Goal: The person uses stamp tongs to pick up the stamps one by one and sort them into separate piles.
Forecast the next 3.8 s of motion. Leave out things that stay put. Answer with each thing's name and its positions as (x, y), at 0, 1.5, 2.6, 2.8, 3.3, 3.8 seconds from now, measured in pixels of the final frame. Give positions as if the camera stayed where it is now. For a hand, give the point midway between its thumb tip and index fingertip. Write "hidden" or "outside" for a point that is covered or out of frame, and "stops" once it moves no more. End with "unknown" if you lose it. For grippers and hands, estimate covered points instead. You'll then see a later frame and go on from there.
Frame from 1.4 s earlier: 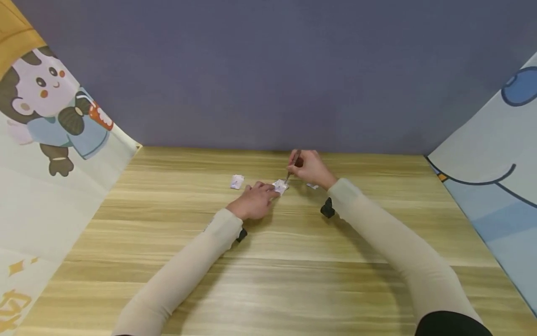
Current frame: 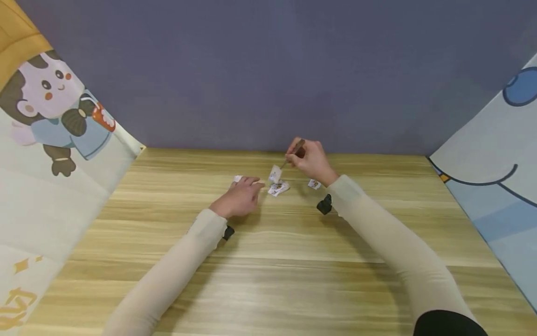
metal stamp tongs: (291, 156) (250, 170) (291, 175) (290, 176) (286, 176) (306, 165)
white stamp with purple print: (275, 175) (237, 188) stops
white stamp with orange picture: (276, 189) (276, 189) (276, 189) (276, 189) (273, 193) (290, 180)
left hand: (263, 190) (237, 198) (270, 206) stops
right hand: (290, 156) (246, 173) (289, 178) (288, 178) (286, 177) (305, 165)

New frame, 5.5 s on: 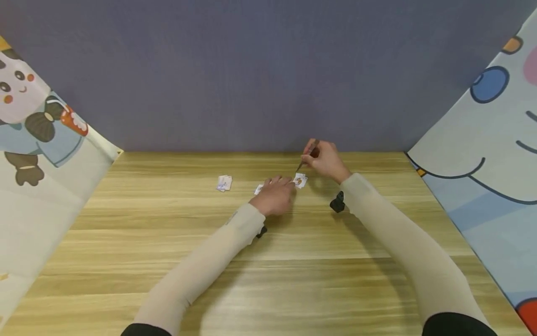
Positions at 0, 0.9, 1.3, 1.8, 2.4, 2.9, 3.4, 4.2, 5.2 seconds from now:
metal stamp tongs: (306, 158) (277, 170) (274, 166) (272, 166) (278, 153) (301, 151) (312, 159) (310, 163) (285, 166)
white stamp with orange picture: (258, 189) (258, 189) (258, 189) (262, 186) (265, 170) (289, 169) (301, 177) (301, 176) hidden
left hand: (294, 192) (259, 203) (260, 200) (260, 203) (260, 203) (270, 192) (297, 191) (298, 191) (268, 199)
right hand: (306, 157) (276, 170) (273, 167) (270, 167) (276, 153) (301, 150) (313, 157) (310, 161) (284, 166)

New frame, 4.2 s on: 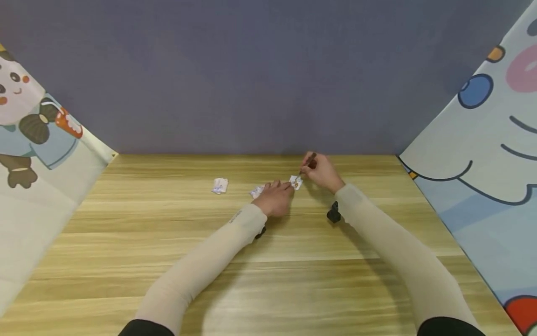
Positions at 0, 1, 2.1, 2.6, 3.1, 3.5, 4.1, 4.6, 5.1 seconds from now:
metal stamp tongs: (305, 169) (280, 172) (269, 158) (248, 160) (233, 165) (233, 167) (245, 167) (270, 169) (269, 173)
white stamp with pink print: (257, 191) (257, 191) (252, 176) (233, 181) (223, 185) (222, 185) (224, 181) stops
left hand: (292, 197) (263, 204) (242, 191) (220, 190) (220, 194) (224, 197) (228, 195) (252, 197) (255, 201)
right hand: (304, 168) (279, 172) (267, 159) (245, 161) (230, 167) (230, 170) (242, 169) (269, 168) (268, 173)

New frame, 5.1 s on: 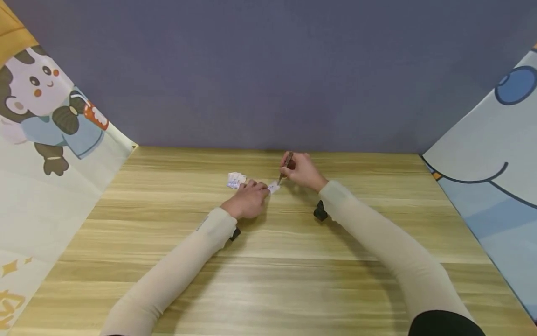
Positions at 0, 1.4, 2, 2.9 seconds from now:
metal stamp tongs: (284, 169) (292, 143) (294, 127) (252, 152)
white stamp with purple print: (274, 187) (279, 163) (273, 147) (242, 172)
left hand: (270, 197) (273, 179) (260, 163) (244, 180)
right hand: (283, 169) (290, 144) (290, 129) (250, 154)

